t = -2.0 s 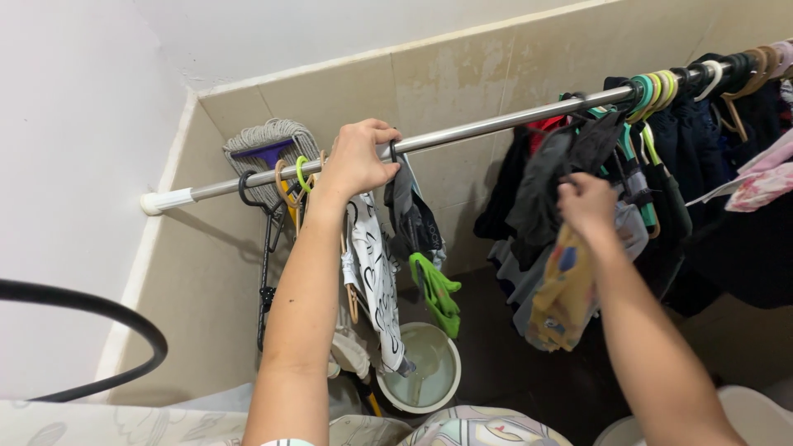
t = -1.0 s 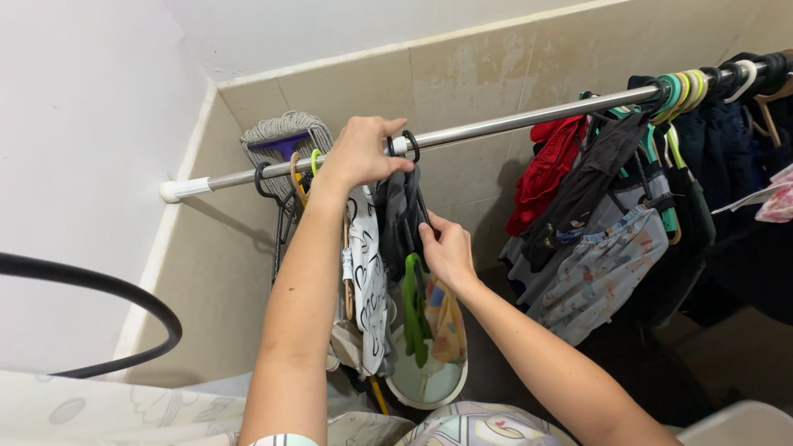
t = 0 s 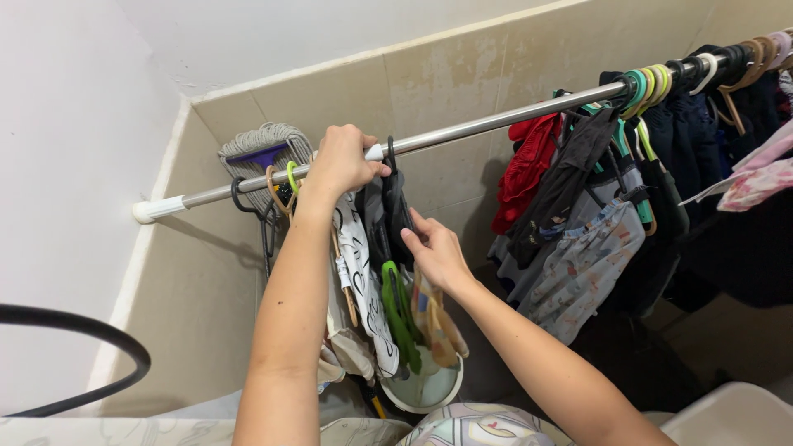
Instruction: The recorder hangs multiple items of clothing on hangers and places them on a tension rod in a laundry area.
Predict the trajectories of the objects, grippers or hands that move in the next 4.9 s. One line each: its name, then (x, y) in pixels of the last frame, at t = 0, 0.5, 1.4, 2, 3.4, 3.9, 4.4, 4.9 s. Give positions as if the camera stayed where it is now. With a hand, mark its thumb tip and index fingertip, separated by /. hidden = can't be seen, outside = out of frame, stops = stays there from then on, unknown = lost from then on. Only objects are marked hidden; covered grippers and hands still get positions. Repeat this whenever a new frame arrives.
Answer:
hanger with dark gray and yellow patterned underwear: (418, 273) (402, 277) (424, 287) stops
hanger with red, black and pale blue underwear: (574, 217) (560, 215) (446, 264) (433, 263) (458, 276) stops
teal hanger with dark garment: (634, 180) (634, 180) (634, 180) (634, 180) (471, 210) (444, 227) (455, 227) (476, 234)
gray and navy tank top on tan hanger: (605, 198) (605, 198) (605, 198) (605, 198) (486, 279) (463, 264) (478, 258) (485, 258)
left hand: (389, 172)/(373, 138) (397, 157)/(398, 127) (443, 155)/(441, 117) (425, 163)/(422, 134) (455, 163)/(447, 125) (436, 172)/(423, 134) (439, 171)/(426, 133) (456, 152)/(450, 121)
right hand: (412, 229)/(418, 205) (593, 178)/(612, 156) (444, 225)/(446, 221) (423, 229)/(426, 225) (466, 224)/(475, 205) (454, 219)/(458, 214) (470, 214)/(474, 207) (576, 186)/(594, 168)

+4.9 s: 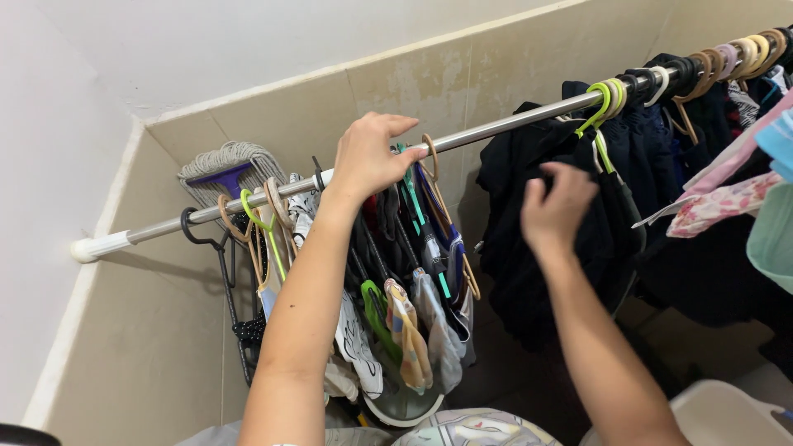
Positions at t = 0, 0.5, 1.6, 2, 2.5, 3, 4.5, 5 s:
black shirt on lime hanger: (533, 235) (532, 225) (475, 246) (497, 250) stops
black shirt on beige hanger: hidden (597, 205) (547, 227) (535, 236) (506, 258) (515, 263) (521, 259) (521, 259)
black top on lime hanger: (619, 204) (619, 204) (619, 204) (619, 204) (619, 204) (573, 215) (527, 254) (531, 249)
dark green shirt on beige hanger: hidden hidden hidden (640, 218) (640, 218) (653, 230) (545, 280) (550, 276)
left hand: (426, 154)/(418, 122) (474, 150)/(475, 112) (473, 153)/(465, 119) (510, 134)/(516, 104) (504, 150)/(491, 131) (505, 154)/(492, 135) (514, 156)/(506, 132) (511, 158)/(500, 131)
right hand: (543, 182)/(560, 165) (535, 203)/(543, 187) (594, 199)/(621, 173) (536, 222)/(545, 206) (498, 248)/(500, 214) (590, 222)/(617, 198) (527, 239)/(524, 226) (541, 230)/(541, 214)

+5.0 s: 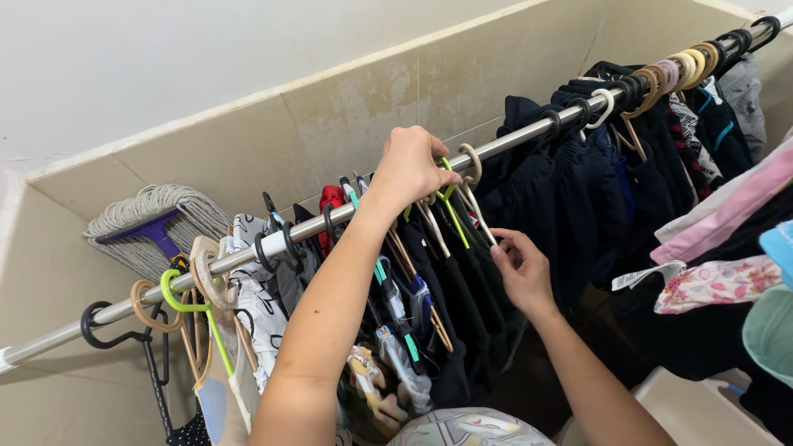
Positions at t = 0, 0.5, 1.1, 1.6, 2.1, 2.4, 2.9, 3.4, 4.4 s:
black top on lime hanger: (483, 291) (541, 289) stops
dark green shirt on beige hanger: (506, 297) (532, 296) stops
navy shorts on black hanger: (527, 204) (516, 206) (506, 224) (535, 224) stops
navy shorts on black hanger: (576, 198) (576, 198) (576, 198) (551, 200) (548, 201) (577, 203) stops
navy garment on white hanger: (607, 186) (607, 186) (607, 186) (607, 186) (596, 180) (590, 190) (591, 192) (615, 206) (615, 206)
navy and royal blue garment on black hanger: (624, 192) (624, 192) (624, 192) (624, 192) (624, 192) (624, 192) (624, 192) (629, 177) (640, 177)
left hand: (456, 180)/(443, 149) (483, 152)/(478, 119) (513, 155)/(520, 136) (537, 121)/(544, 105) (549, 138)/(554, 126) (575, 118)/(584, 98) (572, 126)/(589, 121) (594, 122)/(607, 99) (622, 106)/(634, 91)
right hand: (493, 247)/(491, 230) (515, 238)/(525, 203) (567, 212)/(583, 187) (544, 229)/(550, 201) (596, 199)/(621, 179) (578, 213)/(592, 192) (593, 200)/(608, 183) (609, 199)/(621, 180) (611, 201)/(620, 183)

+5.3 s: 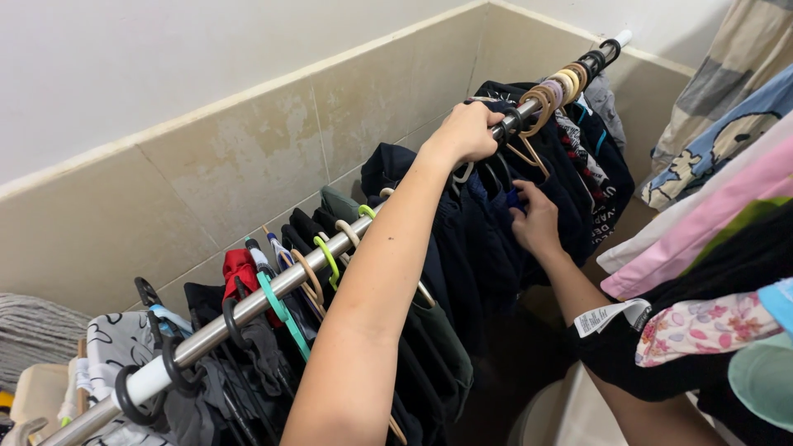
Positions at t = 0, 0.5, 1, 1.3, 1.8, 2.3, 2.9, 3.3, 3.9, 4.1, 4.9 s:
dark clothes on brown hangers: (555, 192) (546, 190) (538, 207) stops
black, red and white printed garment: (582, 161) (582, 161) (582, 161) (582, 161) (582, 161) (554, 153) (556, 157) (555, 152) (557, 154) (556, 152) (565, 176)
left hand: (489, 134)/(505, 116) (509, 125)/(518, 112) (522, 124)/(525, 121) (538, 120)/(545, 99) (541, 122)/(539, 106) (542, 121)/(538, 111) (538, 131)/(554, 102) (536, 130)/(553, 99) (538, 128)/(549, 100) (537, 128)/(550, 101) (551, 129)/(543, 102)
right hand: (511, 209)/(515, 179) (537, 192)/(548, 166) (539, 185)/(549, 169) (537, 194)/(541, 172) (550, 184)/(555, 165) (552, 174)/(555, 161) (554, 175)/(558, 160) (557, 172)/(558, 160) (551, 177)/(551, 160) (550, 176)/(558, 154) (585, 169)/(587, 154)

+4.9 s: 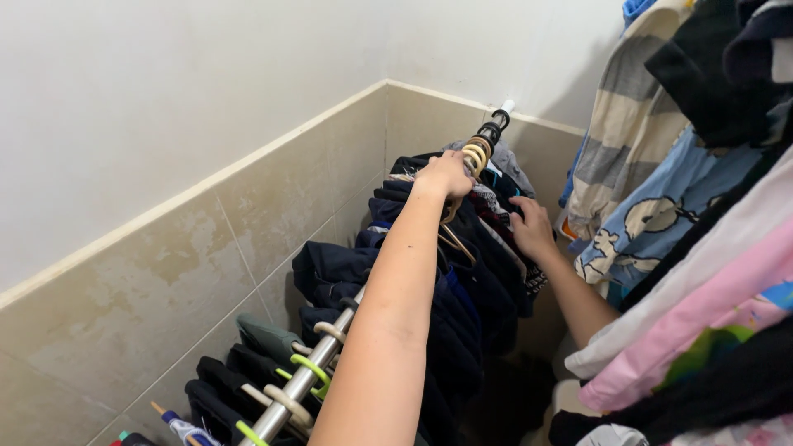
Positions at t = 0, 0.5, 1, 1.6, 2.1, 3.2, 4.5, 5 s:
light gray garment on black hanger: (512, 167) (511, 175) (504, 172) (504, 169) (504, 164) (496, 163) (501, 159) (499, 152)
left hand: (475, 184)/(463, 158) (475, 160)/(459, 148) (470, 157)/(458, 150) (468, 158)/(459, 149) (471, 159)/(461, 151) (476, 172)/(488, 157) (452, 152)/(459, 143) (440, 161)/(451, 149)
right hand: (514, 215)/(513, 200) (524, 198)/(521, 192) (509, 185)/(504, 188) (499, 176)/(503, 169) (503, 192)/(499, 186) (497, 187)/(493, 160) (488, 160)/(493, 151) (496, 147)/(495, 138)

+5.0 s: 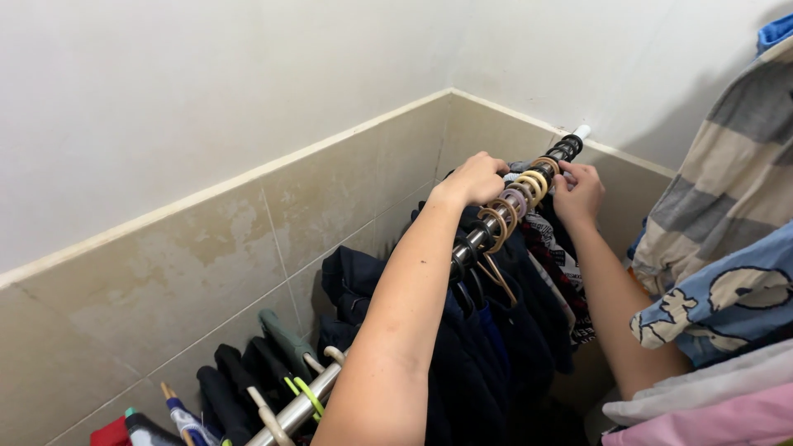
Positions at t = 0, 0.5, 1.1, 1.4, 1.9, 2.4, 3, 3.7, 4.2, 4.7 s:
light gray garment on black hanger: (564, 180) (568, 189) (587, 179) hidden hidden hidden hidden hidden hidden hidden
left hand: (493, 181)/(508, 168) (494, 183)/(510, 170) (491, 170)/(502, 148) (425, 200)/(447, 174) (374, 410)/(372, 365) outside unknown
right hand: (560, 171)/(562, 161) (566, 209)/(577, 188) (525, 304)/(547, 283) (492, 365)/(510, 333) outside/(451, 419) outside unknown

